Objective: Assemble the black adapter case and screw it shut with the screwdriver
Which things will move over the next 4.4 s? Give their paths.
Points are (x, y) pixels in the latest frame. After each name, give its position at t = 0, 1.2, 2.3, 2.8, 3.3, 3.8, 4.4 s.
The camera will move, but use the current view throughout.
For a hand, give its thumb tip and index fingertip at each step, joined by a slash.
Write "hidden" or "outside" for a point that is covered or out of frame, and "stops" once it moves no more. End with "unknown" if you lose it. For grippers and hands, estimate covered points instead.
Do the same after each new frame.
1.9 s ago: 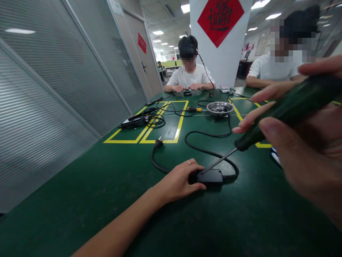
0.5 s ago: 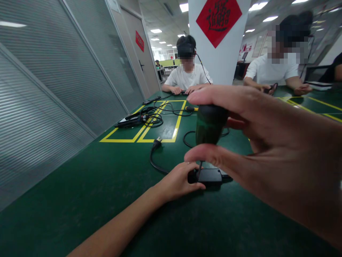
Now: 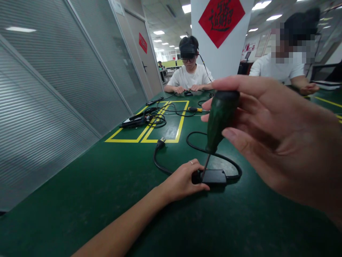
green-handled screwdriver: (218, 127) (299, 117) (259, 168) stops
black adapter case cover: (214, 176) (213, 176) (188, 159) (187, 154) (205, 159) (241, 161) (228, 148)
black adapter body with circuit board and cord: (214, 183) (214, 183) (189, 165) (188, 164) (196, 166) (187, 161) (184, 157)
left hand: (211, 191)/(208, 172) (215, 191)/(214, 165) (192, 166)/(191, 155) (190, 159)/(192, 150) (196, 161)/(200, 152) (193, 165)/(190, 155) (188, 156)/(185, 149)
right hand: (224, 139)/(214, 91) (300, 115)/(313, 77) (203, 166)/(201, 158) (204, 165)/(202, 159) (217, 159)/(211, 149) (244, 154)/(232, 154) (227, 153)/(224, 146)

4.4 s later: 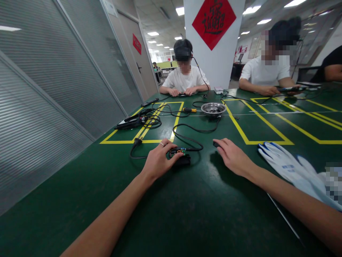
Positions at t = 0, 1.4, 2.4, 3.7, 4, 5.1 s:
black adapter case cover: (218, 145) (218, 152) (218, 152) (218, 151) (219, 152) (227, 152)
black adapter body with circuit board and cord: (178, 155) (201, 172) (206, 179) (204, 179) (203, 177) (209, 177)
left hand: (182, 153)/(179, 148) (202, 177)/(198, 163) (206, 186)/(209, 173) (203, 187)/(207, 167) (187, 171)/(188, 171) (206, 185)/(215, 167)
right hand: (217, 150)/(215, 143) (228, 179)/(222, 160) (228, 179)/(217, 173) (232, 162)/(219, 153) (232, 162)/(222, 154) (233, 158)/(231, 147)

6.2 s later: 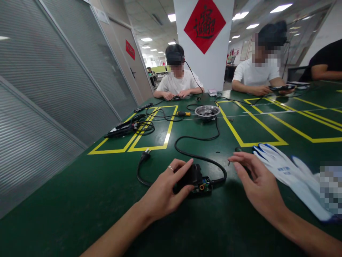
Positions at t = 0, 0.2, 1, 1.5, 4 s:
green-handled screwdriver: (240, 152) (240, 152) (251, 164) (291, 147) (280, 158)
black adapter case cover: (189, 176) (201, 183) (201, 184) (201, 182) (196, 181)
left hand: (192, 188)/(197, 162) (202, 195)/(206, 173) (209, 201)/(208, 170) (201, 195)/(209, 181) (189, 185)/(193, 173)
right hand: (235, 168)/(233, 156) (234, 167)/(232, 158) (243, 163)/(246, 161) (276, 147)/(285, 143) (290, 153)/(304, 148)

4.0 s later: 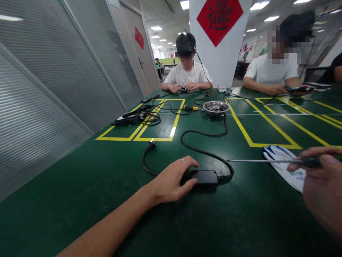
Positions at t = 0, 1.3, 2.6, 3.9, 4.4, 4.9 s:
green-handled screwdriver: (305, 161) (271, 174) (300, 163) (247, 119) (253, 120) (251, 123)
left hand: (196, 180)/(201, 168) (186, 168)/(196, 169) (205, 188)/(217, 173) (205, 189)/(215, 177) stops
right hand: (318, 157)/(337, 152) (270, 172)/(276, 163) (300, 157)/(336, 133) (254, 121)/(257, 72) (242, 135)/(260, 78) (239, 136)/(259, 79)

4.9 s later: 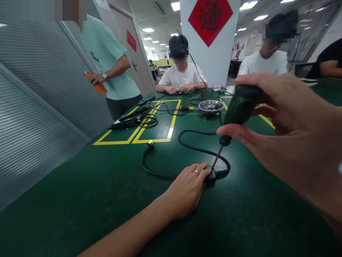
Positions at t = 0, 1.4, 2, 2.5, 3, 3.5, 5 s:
green-handled screwdriver: (235, 118) (232, 120) (199, 125) (200, 126) (196, 130) (196, 125) (246, 154)
black adapter case cover: (207, 173) (202, 173) (203, 173) (202, 173) (203, 173) (202, 173) (200, 171)
left hand: (203, 184)/(213, 171) (201, 188)/(201, 169) (201, 187)/(202, 170) (202, 188)/(202, 169) (203, 188)/(202, 171) (201, 188)/(202, 170) (206, 182)/(207, 166)
right hand: (227, 129)/(239, 79) (228, 130)/(238, 84) (209, 133)/(193, 84) (191, 138)/(195, 95) (194, 139)/(185, 92) (204, 137)/(186, 84) (236, 151)/(236, 140)

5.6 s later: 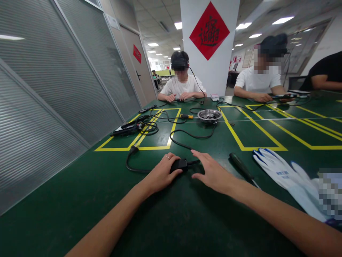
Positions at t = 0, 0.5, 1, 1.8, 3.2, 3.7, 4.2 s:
green-handled screwdriver: (243, 170) (243, 170) (243, 170) hidden (130, 129) (141, 129) (221, 129)
left hand: (182, 170)/(184, 161) (177, 167)/(181, 159) (170, 171)/(175, 160) (173, 174)/(175, 160) stops
right hand: (194, 177)/(192, 151) (182, 168)/(181, 158) (180, 168)/(179, 159) (209, 158)/(214, 150) (153, 132)/(150, 100) (157, 127)/(153, 91) (214, 118)/(223, 97)

